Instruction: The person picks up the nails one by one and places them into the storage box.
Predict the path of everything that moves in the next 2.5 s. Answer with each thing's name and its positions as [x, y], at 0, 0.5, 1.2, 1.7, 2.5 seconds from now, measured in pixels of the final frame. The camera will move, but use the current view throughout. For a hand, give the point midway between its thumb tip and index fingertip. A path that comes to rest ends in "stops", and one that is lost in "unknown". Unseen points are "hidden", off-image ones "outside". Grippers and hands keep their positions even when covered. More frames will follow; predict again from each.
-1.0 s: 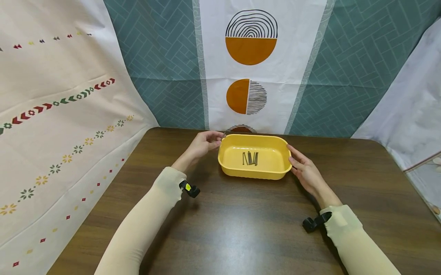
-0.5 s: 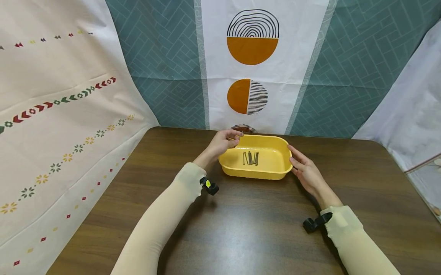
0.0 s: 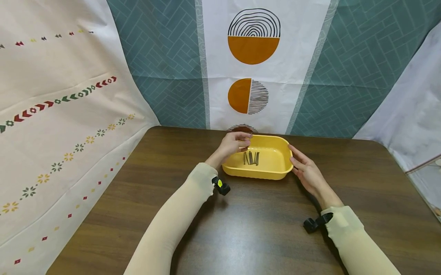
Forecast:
small metal nail: [248, 141] [258, 142] hidden hidden hidden
left hand: [250, 139] [261, 141] [261, 151] stops

